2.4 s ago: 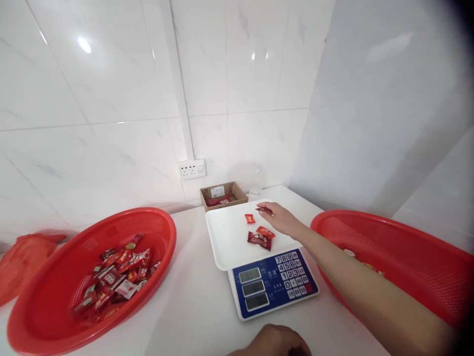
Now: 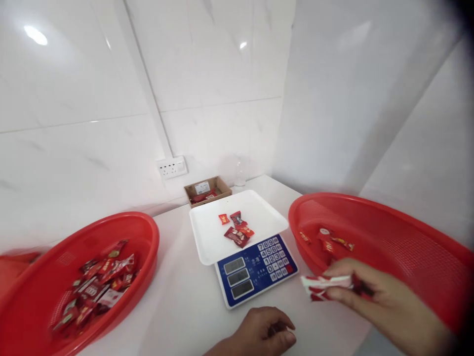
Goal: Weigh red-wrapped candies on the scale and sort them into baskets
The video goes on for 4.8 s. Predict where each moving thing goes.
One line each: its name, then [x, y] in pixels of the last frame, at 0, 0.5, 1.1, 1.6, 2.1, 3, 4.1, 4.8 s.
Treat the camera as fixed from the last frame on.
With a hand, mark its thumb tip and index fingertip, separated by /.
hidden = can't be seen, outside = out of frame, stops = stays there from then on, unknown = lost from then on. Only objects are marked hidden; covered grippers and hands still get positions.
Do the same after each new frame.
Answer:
white packet with red hearts: [327, 287] [237, 234] [229, 229] [232, 215] [219, 223] [221, 218] stops
left hand: [294, 337]/[296, 331] [232, 229]/[244, 234] [224, 219]/[237, 235] [208, 214]/[224, 218] [208, 214]/[211, 227] [214, 214]/[215, 226] [227, 219]/[222, 228] [219, 215]/[226, 220]
right hand: [322, 285]/[320, 280] [244, 224]/[242, 224] [232, 217]/[230, 237] [240, 211]/[241, 232] [238, 216]/[237, 239] [228, 216]/[223, 217] [227, 218]/[224, 222] [227, 217]/[229, 212]

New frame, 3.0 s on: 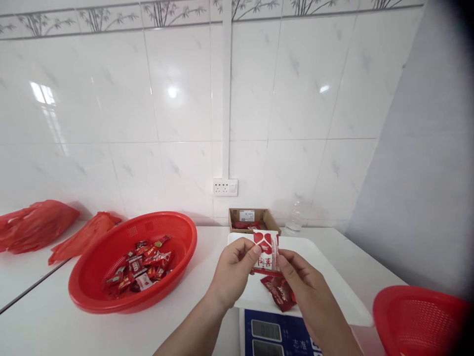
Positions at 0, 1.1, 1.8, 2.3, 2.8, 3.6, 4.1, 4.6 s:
white packet with red hearts: [266, 251] [267, 249] [266, 251] [268, 253] [275, 264] [276, 271] [280, 269] [273, 263]
left hand: [259, 244]/[256, 257] [272, 257]/[262, 265] [265, 248]/[271, 257] [263, 244]/[264, 255] [272, 252]/[267, 262] [270, 251]/[265, 263] [276, 254]/[270, 267] [270, 249]/[263, 264]
right hand: [275, 253]/[267, 252] [273, 254]/[267, 259] [274, 253]/[276, 250] [274, 255]/[274, 265] [284, 252]/[273, 246] [278, 256]/[272, 260] [283, 251]/[277, 254] [279, 255]/[278, 265]

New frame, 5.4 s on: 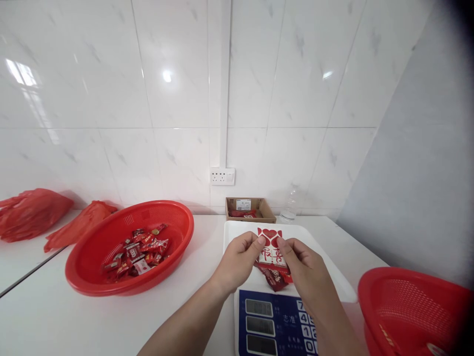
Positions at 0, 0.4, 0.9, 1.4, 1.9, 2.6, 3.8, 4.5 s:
white packet with red hearts: [270, 248] [265, 233] [269, 242] [268, 240] [269, 240] [272, 240] [260, 230] [264, 243]
left hand: [266, 235]/[261, 253] [261, 230]/[260, 243] [264, 235]/[260, 238] [265, 235]/[260, 234] [266, 235]/[260, 236] [256, 230]/[254, 244] [254, 226]/[250, 224] [261, 237]/[255, 226]
right hand: [274, 240]/[278, 257] [275, 239]/[268, 232] [282, 235]/[277, 240] [284, 235]/[276, 241] [282, 237]/[277, 240] [283, 238]/[281, 243] [280, 247]/[270, 241] [272, 240]/[269, 239]

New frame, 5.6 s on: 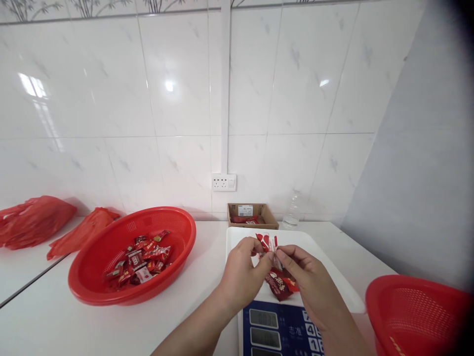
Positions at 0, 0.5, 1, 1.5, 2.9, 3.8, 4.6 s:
white packet with red hearts: [268, 249] [277, 253] [269, 249] [271, 248] [272, 260] [275, 257] [279, 257]
left hand: [269, 252]/[266, 258] [270, 256]/[278, 264] [269, 259]/[265, 240] [270, 252]/[262, 235] [264, 255]/[267, 252] [269, 252]/[265, 244] [265, 249]/[263, 235]
right hand: [275, 250]/[273, 254] [275, 251]/[271, 236] [277, 250]/[278, 246] [279, 252]/[271, 245] [277, 253]/[277, 258] [279, 257]/[282, 259] [288, 249]/[286, 242]

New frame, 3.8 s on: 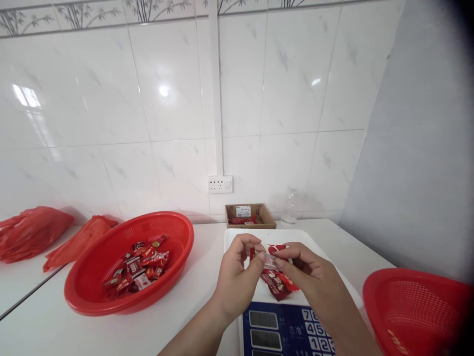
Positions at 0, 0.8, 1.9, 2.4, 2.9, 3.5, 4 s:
left hand: [264, 252]/[260, 244] [260, 249]/[258, 235] [254, 244]/[252, 230] [255, 241]/[247, 229] [254, 240]/[247, 229] [253, 240]/[245, 227] [254, 236]/[257, 247]
right hand: [274, 256]/[277, 258] [282, 248]/[281, 241] [285, 246]/[282, 241] [285, 245]/[282, 250] [285, 246]/[283, 258] [286, 245]/[286, 259] [286, 244]/[284, 252]

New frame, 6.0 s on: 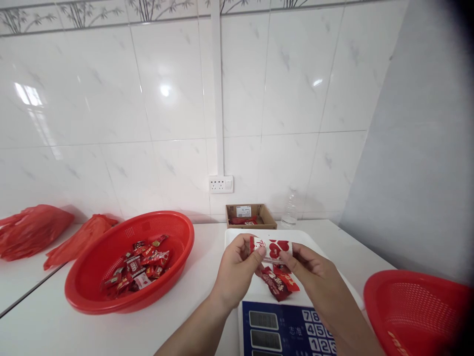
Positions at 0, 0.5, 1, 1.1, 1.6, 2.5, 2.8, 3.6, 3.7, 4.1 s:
white packet with red hearts: [270, 249] [277, 261] [274, 263] [273, 260] [275, 263] [272, 262] [276, 264] [246, 255] [249, 264] [244, 259]
bright red candy: [290, 283] [290, 283] [290, 283] [290, 283] [290, 283] [290, 283] [290, 283] [290, 283] [286, 274] [295, 264]
left hand: [267, 246]/[263, 247] [284, 264]/[274, 250] [275, 255]/[274, 262] [273, 252]/[273, 258] [275, 255]/[273, 263] [267, 244]/[270, 261] [274, 250]/[274, 261] [244, 252]/[245, 242] [249, 254]/[251, 242] [283, 294]/[286, 290]
right hand: [279, 250]/[272, 249] [288, 244]/[284, 244] [276, 250]/[280, 268] [272, 254]/[280, 270] [267, 262]/[273, 272] [278, 244]/[281, 268] [278, 245]/[288, 272] [286, 274]/[278, 255] [287, 275]/[278, 255] [299, 264]/[290, 256]

